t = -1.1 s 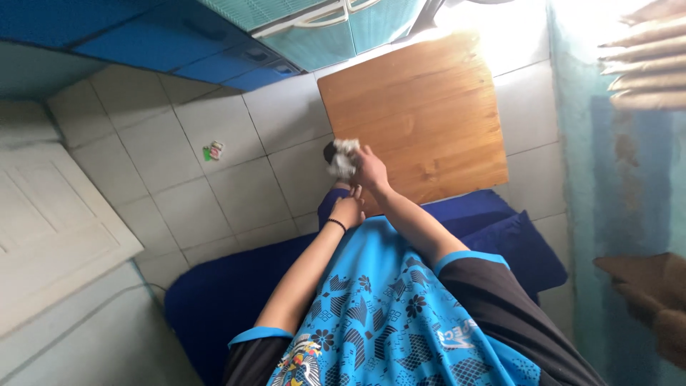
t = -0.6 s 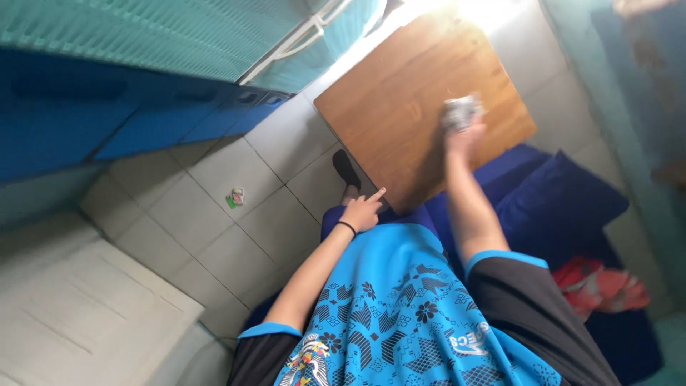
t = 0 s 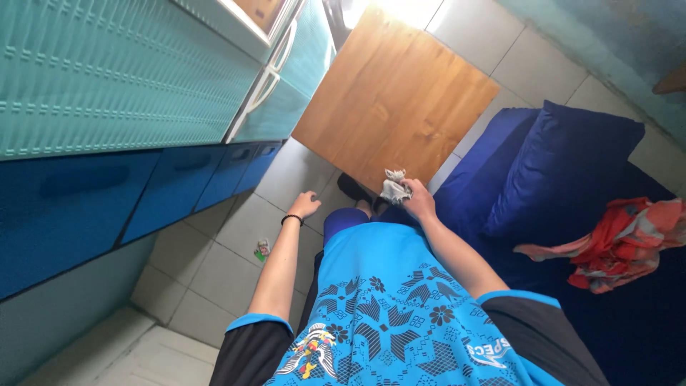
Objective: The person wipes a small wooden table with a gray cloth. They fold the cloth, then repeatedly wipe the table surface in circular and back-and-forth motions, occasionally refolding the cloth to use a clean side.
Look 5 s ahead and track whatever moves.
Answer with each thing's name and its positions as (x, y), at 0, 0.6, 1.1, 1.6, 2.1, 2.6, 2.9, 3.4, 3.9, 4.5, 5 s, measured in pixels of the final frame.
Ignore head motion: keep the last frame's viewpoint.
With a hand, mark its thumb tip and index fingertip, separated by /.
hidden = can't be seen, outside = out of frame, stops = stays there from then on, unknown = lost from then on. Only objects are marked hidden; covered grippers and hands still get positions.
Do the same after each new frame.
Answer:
gray frayed cloth: (394, 187) (429, 145) (340, 165) (362, 125) (436, 152) (347, 136) (453, 153) (343, 137) (385, 153) (377, 168) (373, 153)
left hand: (321, 200)/(318, 192) (316, 174)/(323, 154) (306, 185)/(324, 164) (305, 186)/(324, 165) (307, 186)/(327, 166) (309, 186)/(328, 166) (310, 188)/(331, 168) (313, 186)/(328, 167) (342, 172)/(344, 149) (345, 163)/(335, 161) (332, 156)/(339, 142)
right hand: (403, 200)/(399, 184) (429, 159)/(436, 147) (352, 175)/(351, 164) (357, 135)/(367, 131) (425, 160)/(435, 156) (357, 149)/(357, 138) (439, 157)/(447, 157) (357, 154)/(352, 144) (380, 158)/(390, 153) (388, 171)/(392, 166) (383, 174)/(389, 165)

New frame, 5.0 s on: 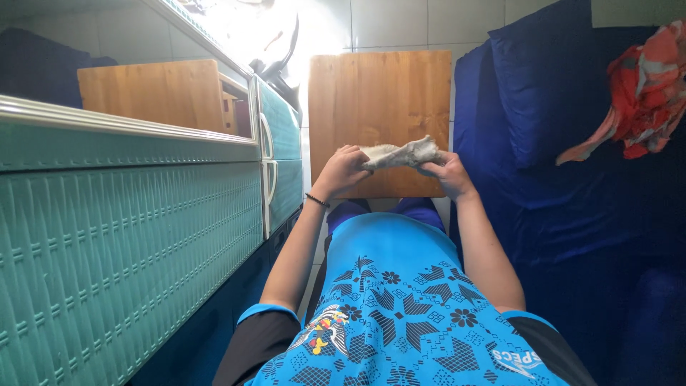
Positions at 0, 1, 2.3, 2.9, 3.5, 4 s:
gray frayed cloth: (400, 154) (386, 119) (388, 134) (390, 136) (391, 138) (394, 140)
left hand: (367, 175)/(368, 161) (353, 154)/(355, 132) (386, 183)/(380, 183) (380, 179)/(370, 177) (377, 188)/(372, 191) (380, 188)/(375, 191)
right hand: (418, 167)/(419, 157) (398, 176)/(394, 162) (420, 155)/(422, 149) (417, 153)/(420, 148) (411, 123)/(408, 95) (410, 112)/(414, 109)

